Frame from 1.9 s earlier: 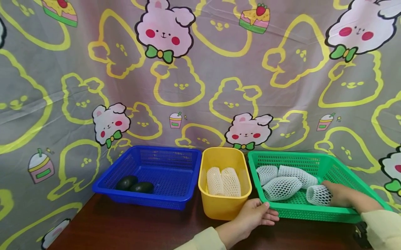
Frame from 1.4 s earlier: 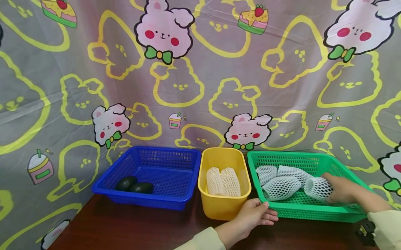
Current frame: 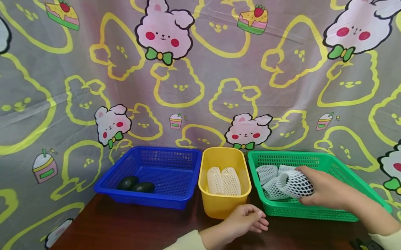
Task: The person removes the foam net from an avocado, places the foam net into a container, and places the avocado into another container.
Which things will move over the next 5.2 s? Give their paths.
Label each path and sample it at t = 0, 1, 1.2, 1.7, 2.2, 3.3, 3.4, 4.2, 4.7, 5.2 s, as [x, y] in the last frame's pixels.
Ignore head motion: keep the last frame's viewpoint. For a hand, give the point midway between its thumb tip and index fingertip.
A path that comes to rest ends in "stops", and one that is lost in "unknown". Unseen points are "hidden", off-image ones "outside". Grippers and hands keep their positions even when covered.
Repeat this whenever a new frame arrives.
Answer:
dark green avocado: [300, 185] [272, 207] [265, 212] [248, 223] [234, 230] [227, 232] [226, 232] [229, 232] stops
white foam net: [296, 185] [268, 207] [261, 211] [245, 223] [232, 230] [224, 232] [224, 232] [228, 231] [230, 232] [233, 232]
left hand: [265, 217] [235, 221] [229, 223] [215, 222] [208, 223] [213, 231] [213, 229] [217, 230] [218, 229] [222, 235]
right hand: [295, 187] [266, 208] [259, 213] [244, 225] [231, 232] [224, 236] [224, 236] [230, 236] [238, 239] [236, 239]

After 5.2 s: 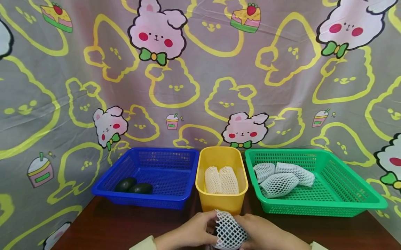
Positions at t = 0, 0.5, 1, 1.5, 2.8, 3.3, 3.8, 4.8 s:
dark green avocado: [228, 231] [226, 231] [223, 230] [215, 227] [209, 227] [205, 225] [202, 223] [199, 222]
white foam net: [230, 231] [230, 231] [229, 230] [227, 227] [227, 228] [236, 226] [245, 221] [229, 165]
left hand: [220, 234] [219, 237] [219, 235] [213, 228] [211, 229] [206, 227] [200, 225] [196, 223]
right hand: [234, 238] [234, 238] [235, 238] [237, 235] [233, 231] [240, 229] [249, 224] [234, 167]

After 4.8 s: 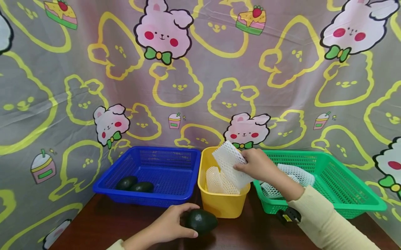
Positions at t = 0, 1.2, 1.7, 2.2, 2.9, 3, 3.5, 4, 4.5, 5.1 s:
dark green avocado: [201, 222] [199, 221] [199, 221] [199, 220] [194, 217] [192, 216] [183, 203] [169, 182] [160, 170] [154, 166]
white foam net: [232, 165] [226, 167] [225, 168] [226, 169] [228, 172] [228, 173] [231, 170] stops
left hand: [199, 222] [197, 221] [197, 221] [196, 220] [192, 217] [191, 216] [179, 203] [166, 183] [157, 170] [152, 167]
right hand: [237, 168] [229, 167] [224, 171] [225, 170] [224, 168] [223, 168] [216, 169] [202, 182] [187, 201] [182, 211]

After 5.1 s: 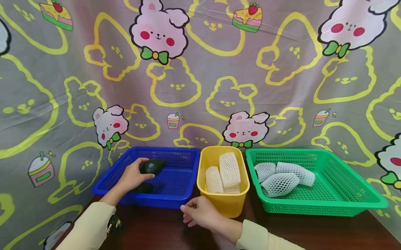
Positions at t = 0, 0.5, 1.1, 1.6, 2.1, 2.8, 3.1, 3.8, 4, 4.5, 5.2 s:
dark green avocado: [153, 167] [152, 168] [149, 171] [150, 175] stops
left hand: [151, 168] [150, 170] [148, 171] [148, 174] [148, 175] [146, 175] [146, 174] [148, 171] [149, 170] [152, 171] [168, 177]
right hand: [181, 211] [179, 201] [179, 199] [179, 200] [179, 200] [179, 199] [179, 199] [181, 206] [183, 206] [189, 206] [214, 195]

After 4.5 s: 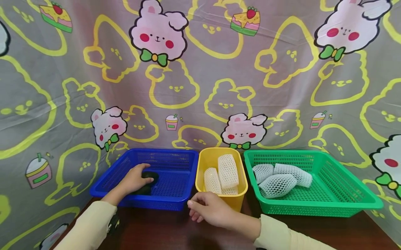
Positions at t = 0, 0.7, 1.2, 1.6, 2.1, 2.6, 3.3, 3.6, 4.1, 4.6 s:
avocado in white foam net: [278, 186] [278, 186] [278, 186] [278, 186] [278, 186] [278, 186] [278, 186] [274, 186] [272, 185] [270, 185]
left hand: [151, 172] [167, 178] [182, 185] [199, 196] [228, 212] [252, 222] [265, 210] [265, 206] stops
right hand: [188, 207] [212, 196] [233, 183] [248, 176] [266, 170] [273, 170] [279, 176] [278, 179] [276, 185] [275, 186]

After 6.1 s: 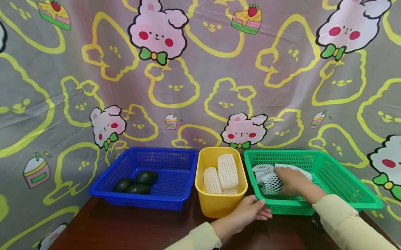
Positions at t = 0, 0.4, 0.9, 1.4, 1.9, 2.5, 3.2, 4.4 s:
avocado in white foam net: [273, 183] [275, 180] [277, 177] [277, 178] [276, 184] [263, 199] [243, 221] [219, 229]
left hand: [266, 204] [266, 204] [266, 206] [263, 214] [253, 220] [236, 223] [215, 225] [202, 225]
right hand: [277, 184] [281, 181] [282, 180] [281, 180] [277, 186] [262, 202] [244, 223] [222, 231]

